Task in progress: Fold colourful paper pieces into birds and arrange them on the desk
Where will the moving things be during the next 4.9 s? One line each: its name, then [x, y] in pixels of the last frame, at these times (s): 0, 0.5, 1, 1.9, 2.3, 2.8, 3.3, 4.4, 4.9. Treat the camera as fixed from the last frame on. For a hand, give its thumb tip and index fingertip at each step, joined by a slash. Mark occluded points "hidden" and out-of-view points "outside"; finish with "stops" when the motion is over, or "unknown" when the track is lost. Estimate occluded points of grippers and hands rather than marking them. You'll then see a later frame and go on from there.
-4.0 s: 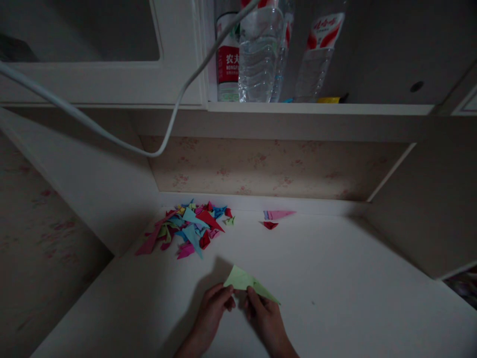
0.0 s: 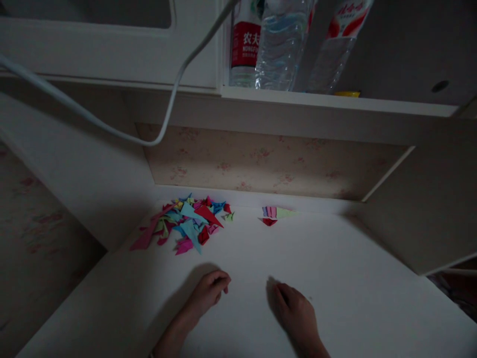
red folded paper plane: [207, 215] [207, 215] [207, 215] [204, 212] [212, 208] [231, 279] [238, 287] [237, 276] [241, 275]
left hand: [230, 279]/[230, 285] [227, 278]/[228, 285] [226, 277]/[228, 285] [225, 277]/[226, 284] [224, 274]/[226, 281] [222, 275]/[223, 283] [226, 280]/[226, 282] stops
right hand: [274, 286]/[272, 291] [271, 283]/[270, 289] [248, 273]/[249, 283] [210, 220]/[213, 222] [219, 219]/[218, 224] [244, 291]/[238, 299] [261, 294]/[257, 288] [261, 301]/[265, 273] [252, 310]/[248, 282]

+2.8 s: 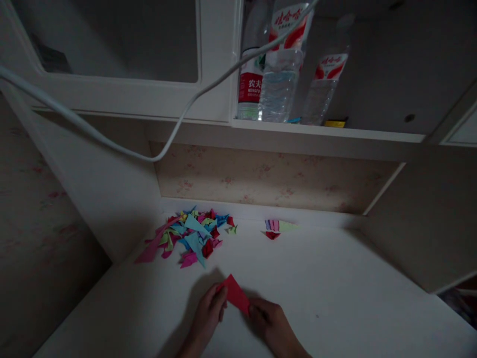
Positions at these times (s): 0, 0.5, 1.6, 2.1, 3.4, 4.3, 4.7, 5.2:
red folded paper plane: [236, 293] [245, 304] [244, 291] [248, 291] [254, 293] [301, 242] [291, 224] [292, 224]
left hand: [228, 288]/[228, 298] [232, 294]/[232, 297] [228, 292]/[228, 293] [231, 292]/[232, 294] [235, 299]/[237, 299] [231, 289]/[233, 289] [230, 288]/[233, 289] [229, 285]/[231, 288]
right hand: [250, 305]/[244, 315] [267, 310]/[263, 305] [268, 318]/[271, 288] [258, 327]/[254, 296] [257, 328]/[249, 301] [307, 250]/[303, 245] [296, 229]/[295, 227] unknown

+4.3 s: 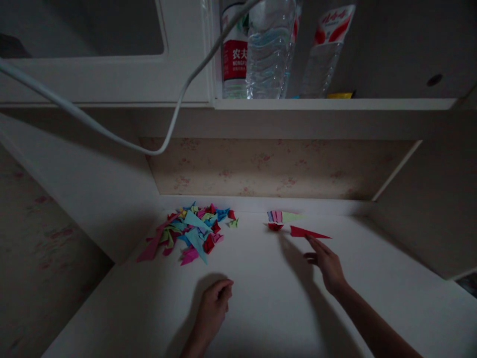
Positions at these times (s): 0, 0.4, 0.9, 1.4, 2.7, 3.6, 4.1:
red folded paper plane: [305, 234] [294, 215] [295, 215] [296, 215] [299, 218] stops
small red folded paper boat: [209, 244] [209, 244] [209, 244] [209, 244] [209, 244] [233, 261] [259, 301]
left hand: [232, 286]/[235, 285] [231, 285]/[235, 285] [230, 282]/[233, 284] [229, 283]/[232, 284] [233, 296]/[240, 295] [226, 273]/[230, 272] [251, 303]/[249, 289]
right hand: [312, 242]/[307, 236] [299, 220]/[299, 218] unknown

